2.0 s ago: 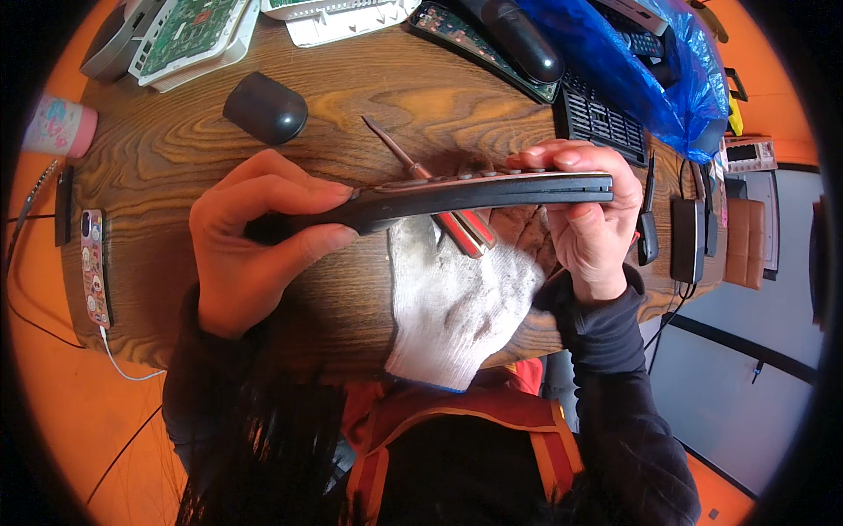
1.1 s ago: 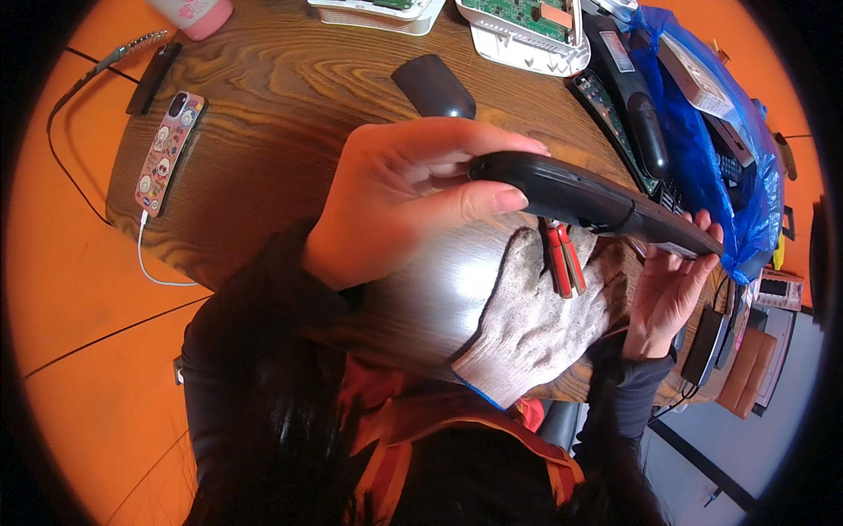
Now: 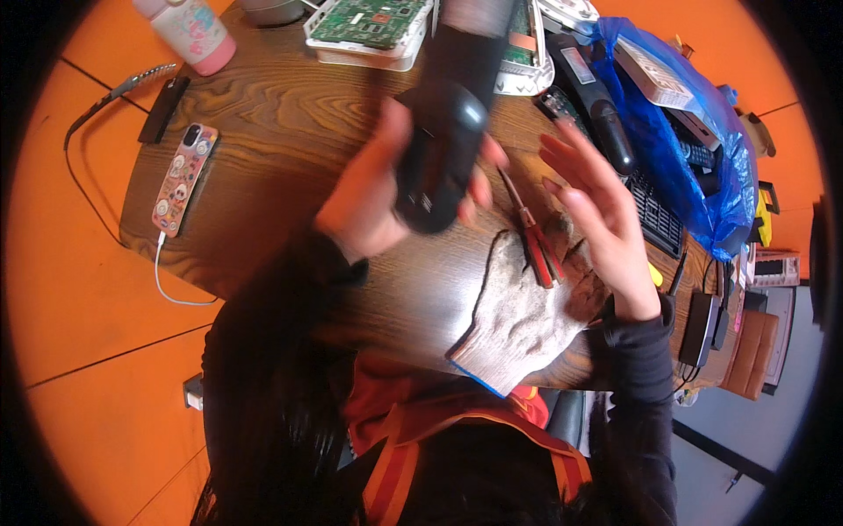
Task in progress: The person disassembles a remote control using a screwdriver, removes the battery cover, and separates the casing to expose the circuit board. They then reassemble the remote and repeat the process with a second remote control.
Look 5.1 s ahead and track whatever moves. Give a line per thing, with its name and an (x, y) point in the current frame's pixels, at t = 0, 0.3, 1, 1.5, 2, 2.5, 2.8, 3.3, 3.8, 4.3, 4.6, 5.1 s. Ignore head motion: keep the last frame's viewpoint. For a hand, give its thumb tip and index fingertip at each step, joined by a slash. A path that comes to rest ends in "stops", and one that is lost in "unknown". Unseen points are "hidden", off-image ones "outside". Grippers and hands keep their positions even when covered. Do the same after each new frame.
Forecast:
black remote control with white label: (457, 85) (376, 45) (332, 69) (355, 67) (369, 76) (367, 91) (368, 91) (626, 87) (625, 108) stops
black rounded battery cover: hidden hidden (485, 64) (454, 107) (476, 124) (467, 126) (448, 130) hidden hidden hidden hidden hidden
black remote control body with printed back: hidden hidden hidden hidden hidden hidden hidden (700, 158) (672, 137) (692, 134) (679, 130) (619, 112)
left hand: (394, 100)/(480, 119) (326, 73)/(417, 48) (365, 78)/(363, 45) (402, 92)/(392, 49) (427, 114)/(412, 64) (439, 134)/(420, 83) (423, 127)/(405, 80) (393, 101)/(409, 77) (398, 103)/(420, 82) (424, 122)/(450, 120) (431, 130)/(455, 136) (424, 119)/(457, 148)
right hand: (571, 195)/(562, 129) (435, 172)/(426, 137) (519, 101)/(510, 64) (496, 154)/(481, 108) (483, 148)/(465, 103) (486, 154)/(457, 107) (461, 152)/(439, 93) (639, 134)/(649, 113) (672, 137)/(671, 127) (661, 120)/(662, 112) (681, 136)/(680, 132) (671, 176)/(676, 147)

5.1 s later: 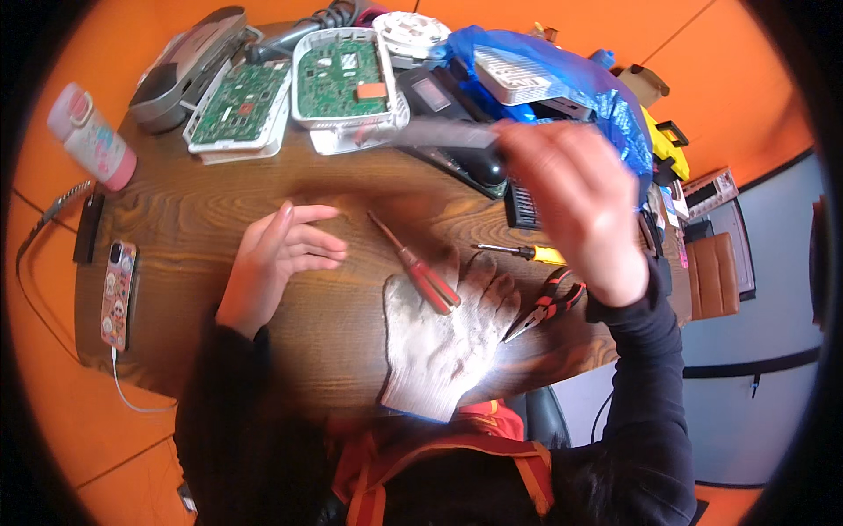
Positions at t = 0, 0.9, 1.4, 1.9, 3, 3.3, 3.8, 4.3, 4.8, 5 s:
black remote control body with printed back: (441, 134) (312, 207) (327, 207) (330, 204) (320, 199) (327, 206) (298, 224) (218, 205) (241, 197) (241, 193)
black rounded battery cover: hidden hidden hidden hidden hidden hidden (328, 170) (290, 208) (306, 217) (306, 223)
left hand: (287, 200)/(329, 214) (324, 259)/(339, 227) (346, 280)/(338, 232) (346, 286)/(329, 217) (346, 267)/(304, 192) (350, 278)/(315, 207) (286, 245)/(339, 231) (257, 203)/(274, 156) (294, 221)/(290, 158) (293, 220)/(283, 153)
right hand: (524, 168)/(516, 139) (352, 193)/(382, 113) (368, 174)/(379, 117) (366, 172)/(378, 114) (369, 188)/(382, 100) (370, 188)/(372, 118) (360, 164)/(360, 109) (332, 203)/(337, 164) (346, 237)/(305, 189) (346, 247)/(300, 201)

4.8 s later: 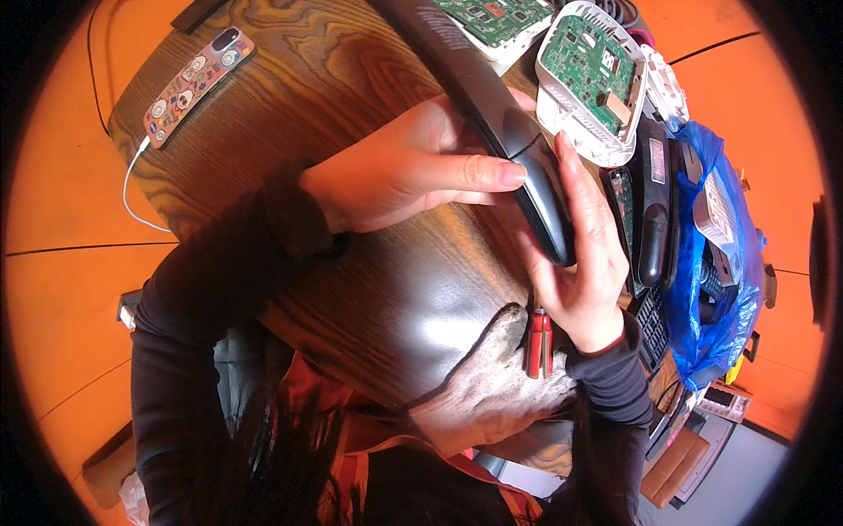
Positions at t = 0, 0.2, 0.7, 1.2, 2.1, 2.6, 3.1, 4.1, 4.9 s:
black remote control body with printed back: (481, 99) (487, 95) (480, 91) (488, 99) (444, 61) (441, 60) (422, 38) (435, 48) (561, 145)
black rounded battery cover: (548, 200) (543, 206) (615, 187) (516, 207) (491, 175) stops
red-handled screwdriver: (540, 322) (540, 322) (540, 322) (540, 322) (626, 207) (586, 195) (613, 214) (562, 208) (636, 175)
left hand: (510, 180)/(533, 103) (513, 179)/(531, 92) (501, 146)/(529, 65) (473, 53)/(524, 73) (417, 11)/(497, 46) (407, 11)/(493, 48) (406, 17)/(484, 36) (460, 58)/(478, 44) (469, 108)/(475, 48)
right hand: (524, 231)/(548, 158) (515, 240)/(533, 165) (626, 212)/(636, 152) (512, 224)/(515, 172) (644, 200)/(660, 187) (588, 186)/(598, 170) (600, 241)/(624, 181) (565, 247)/(574, 194) (635, 206)/(631, 165)

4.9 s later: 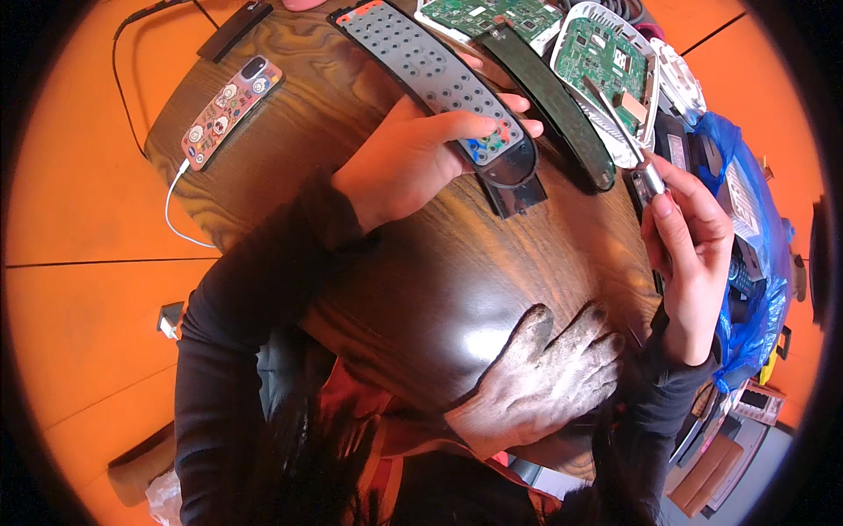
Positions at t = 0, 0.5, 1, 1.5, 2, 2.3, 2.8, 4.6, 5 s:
black remote control body with printed back: (549, 103) (549, 103) (549, 103) (541, 143) (613, 98) (573, 105) (510, 140) (547, 240) (597, 323)
remote front casing with grey rubber keypad: (435, 85) (399, 70) (448, 70) (401, 64) (400, 88) (435, 123) (445, 138) stops
long green circuit board: (549, 103) (549, 103) (549, 103) (541, 143) (613, 98) (573, 105) (510, 140) (546, 243) (598, 326)
red-handled screwdriver: (648, 174) (555, 261) (516, 263) (525, 266) stops
left hand: (485, 123)/(486, 64) (432, 70)/(438, 39) (497, 118)/(510, 68) (421, 50)/(424, 54) (417, 84)/(386, 61) (433, 135)/(399, 67) (539, 220)/(543, 108) (530, 256)/(568, 170) (551, 315)/(579, 279)
right hand: (652, 204)/(645, 164) (577, 271)/(584, 250) (546, 268)/(563, 256) (579, 201)/(601, 176) (621, 171)/(656, 161) (592, 186)/(632, 170) (566, 233)/(597, 190) unknown

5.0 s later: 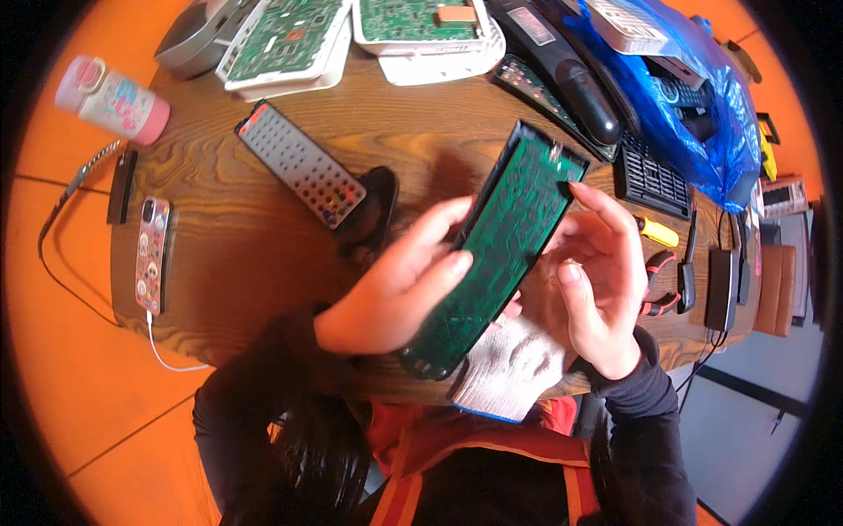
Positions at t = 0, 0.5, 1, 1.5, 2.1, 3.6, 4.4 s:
black remote control body with printed back: (498, 250) (516, 269) (510, 265) (516, 266) (456, 183) (492, 228) (510, 251)
long green circuit board: (501, 252) (518, 271) (513, 267) (519, 269) (450, 183) (505, 234) (537, 240)
left hand: (474, 262)/(494, 207) (484, 310)/(509, 289) (469, 305)/(487, 280) (485, 318)/(513, 288) (449, 248)/(477, 193) (486, 360)/(495, 230) (493, 350)/(509, 261)
right hand: (552, 269)/(576, 181) (540, 268)/(582, 180) (539, 258)/(577, 178) (545, 257)/(583, 162) (476, 348)/(475, 270) (501, 365)/(508, 251) (507, 316)/(503, 229)

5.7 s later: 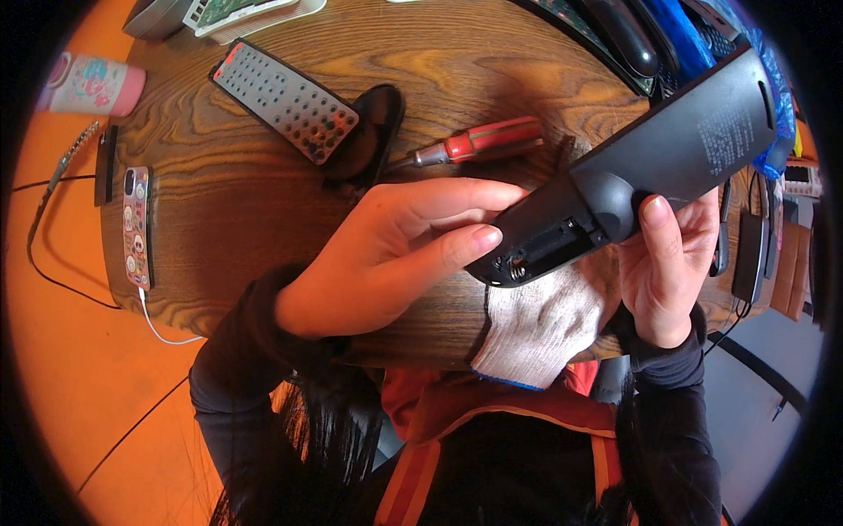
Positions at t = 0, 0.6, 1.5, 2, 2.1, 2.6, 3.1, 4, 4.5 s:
black remote control body with printed back: (626, 181) (583, 178) (591, 145) (586, 145) (578, 144) (558, 148) (584, 151) (576, 172) (573, 159)
left hand: (493, 242)/(534, 204) (499, 254)/(523, 232) (496, 273)/(512, 212) (494, 254)/(509, 188) (503, 254)/(517, 181) (482, 233)/(497, 189) (479, 232)/(493, 223) (492, 246)/(520, 197) (478, 247)/(502, 189)
right hand: (659, 211)/(665, 140) (626, 154)/(601, 132) (675, 194)/(656, 111) (542, 258)/(554, 252) (531, 266)/(538, 258) (533, 250)/(511, 182) (507, 256)/(445, 255) (563, 290)/(575, 262) (515, 300)/(522, 276)

